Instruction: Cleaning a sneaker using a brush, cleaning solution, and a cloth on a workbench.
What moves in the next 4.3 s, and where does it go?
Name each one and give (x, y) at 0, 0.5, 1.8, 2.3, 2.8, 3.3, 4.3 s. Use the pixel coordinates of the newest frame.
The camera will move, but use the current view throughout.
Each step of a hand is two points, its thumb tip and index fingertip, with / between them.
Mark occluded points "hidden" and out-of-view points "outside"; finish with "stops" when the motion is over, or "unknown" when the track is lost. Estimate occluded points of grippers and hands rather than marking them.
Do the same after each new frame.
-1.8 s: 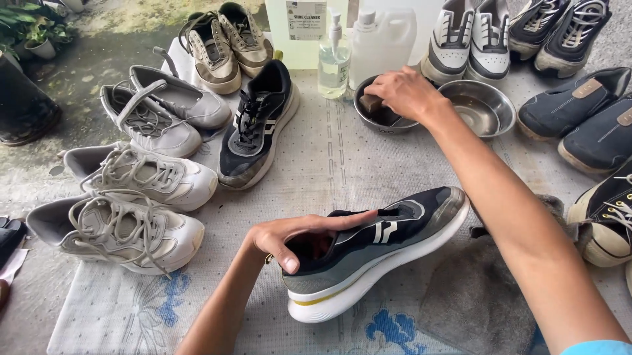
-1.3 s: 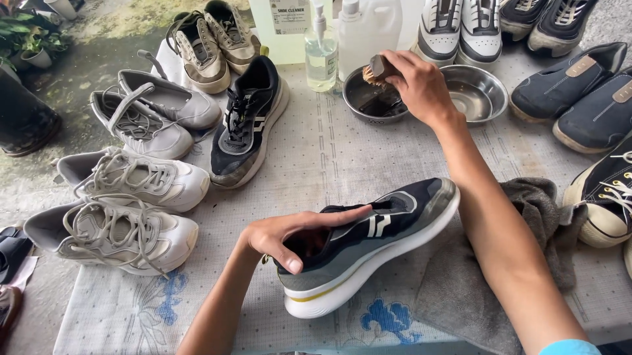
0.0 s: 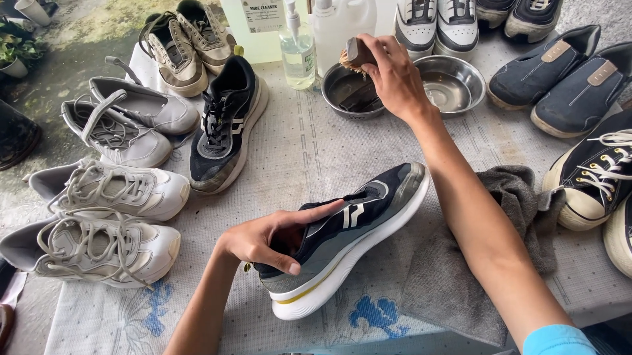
wooden scrub brush: (357, 53) (357, 54) (379, 21) (369, 31) hidden hidden hidden
right hand: (365, 66)/(363, 38) (363, 66)/(362, 37) (380, 27)/outside (373, 41)/(377, 9) (363, 18)/(362, 26) (354, 40)/(362, 31) unknown

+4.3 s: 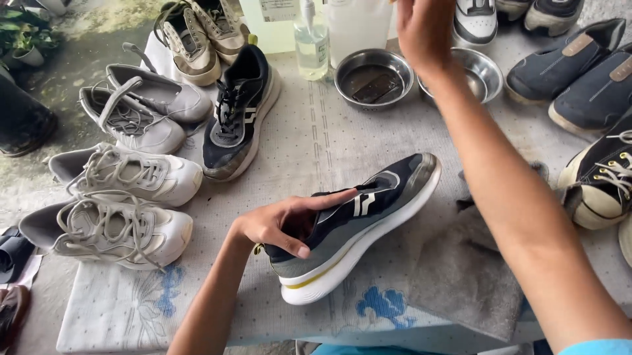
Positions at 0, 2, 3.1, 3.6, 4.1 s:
wooden scrub brush: hidden (451, 31) (463, 50) (474, 28) (480, 31)
left hand: (311, 255)/(354, 196) (293, 242)/(348, 193) (289, 242)/(349, 194) (294, 244)/(352, 196) (276, 259)/(344, 187)

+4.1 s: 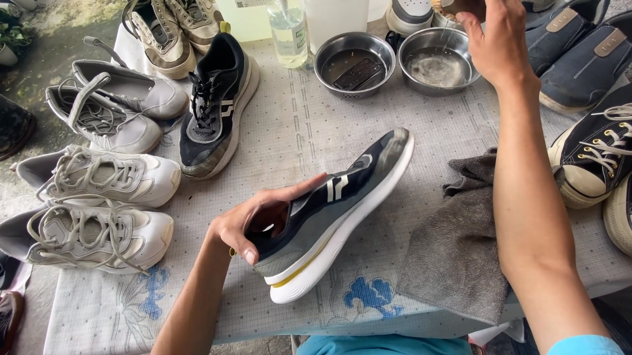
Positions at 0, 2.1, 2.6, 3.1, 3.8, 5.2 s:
black and gray sneaker with white sole, no laces: (331, 212) (330, 202) (331, 199) (329, 203) stops
wooden scrub brush: (460, 8) hidden hidden (451, 19) (454, 17) outside
left hand: (249, 261)/(322, 181) (290, 249)/(328, 177) (290, 248)/(328, 175) (289, 251)/(327, 176) (288, 251)/(326, 176) (280, 260)/(324, 175)

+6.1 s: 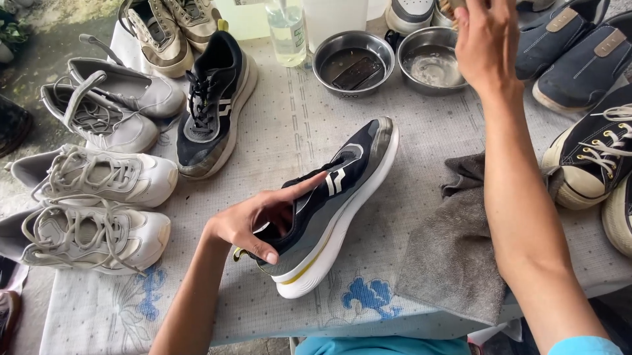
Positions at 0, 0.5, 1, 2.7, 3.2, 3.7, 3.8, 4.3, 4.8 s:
black and gray sneaker with white sole, no laces: (328, 205) (324, 207) (327, 208) (325, 196) (331, 189) stops
wooden scrub brush: (442, 20) (444, 12) outside (448, 22) (472, 24) (453, 32) (449, 34) (485, 11) (470, 23)
left hand: (279, 262)/(323, 177) (277, 266)/(322, 177) (277, 267)/(322, 177) (290, 246)/(313, 164) (300, 238)/(321, 163) stops

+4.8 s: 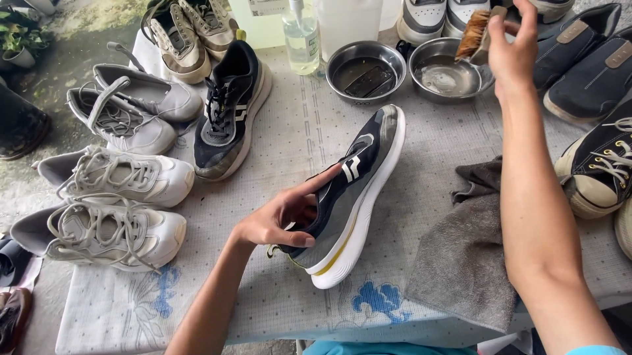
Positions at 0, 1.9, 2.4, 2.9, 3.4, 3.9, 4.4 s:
black and gray sneaker with white sole, no laces: (347, 193) (346, 194) (338, 174) (341, 177) (344, 178) (347, 181) (352, 185)
wooden scrub brush: (482, 35) (469, 42) (449, 45) (418, 50) (390, 207) (491, 45) (437, 41)
left hand: (315, 242)/(338, 168) (316, 239)/(333, 165) (310, 223)/(318, 148) (326, 214)/(325, 150) (316, 231)/(341, 169) (317, 234)/(349, 178) (332, 227)/(348, 175)
right hand: (496, 21)/(508, 0) (446, 32)/(475, 17) unknown

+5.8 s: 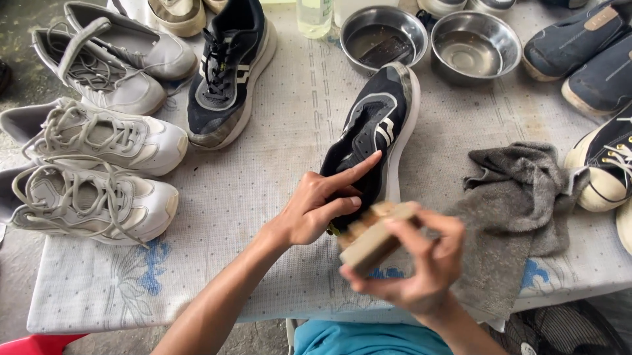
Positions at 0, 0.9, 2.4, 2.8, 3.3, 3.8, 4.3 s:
wooden scrub brush: (378, 239) (403, 218) (415, 211) (373, 244) (409, 214) (364, 251) (412, 190)
right hand: (347, 267)/(396, 219) (369, 263)/(411, 207) (374, 252)/(423, 207) (362, 276)/(396, 223) (364, 252)/(419, 201) (339, 277)/(384, 229) (383, 241)/(420, 175)

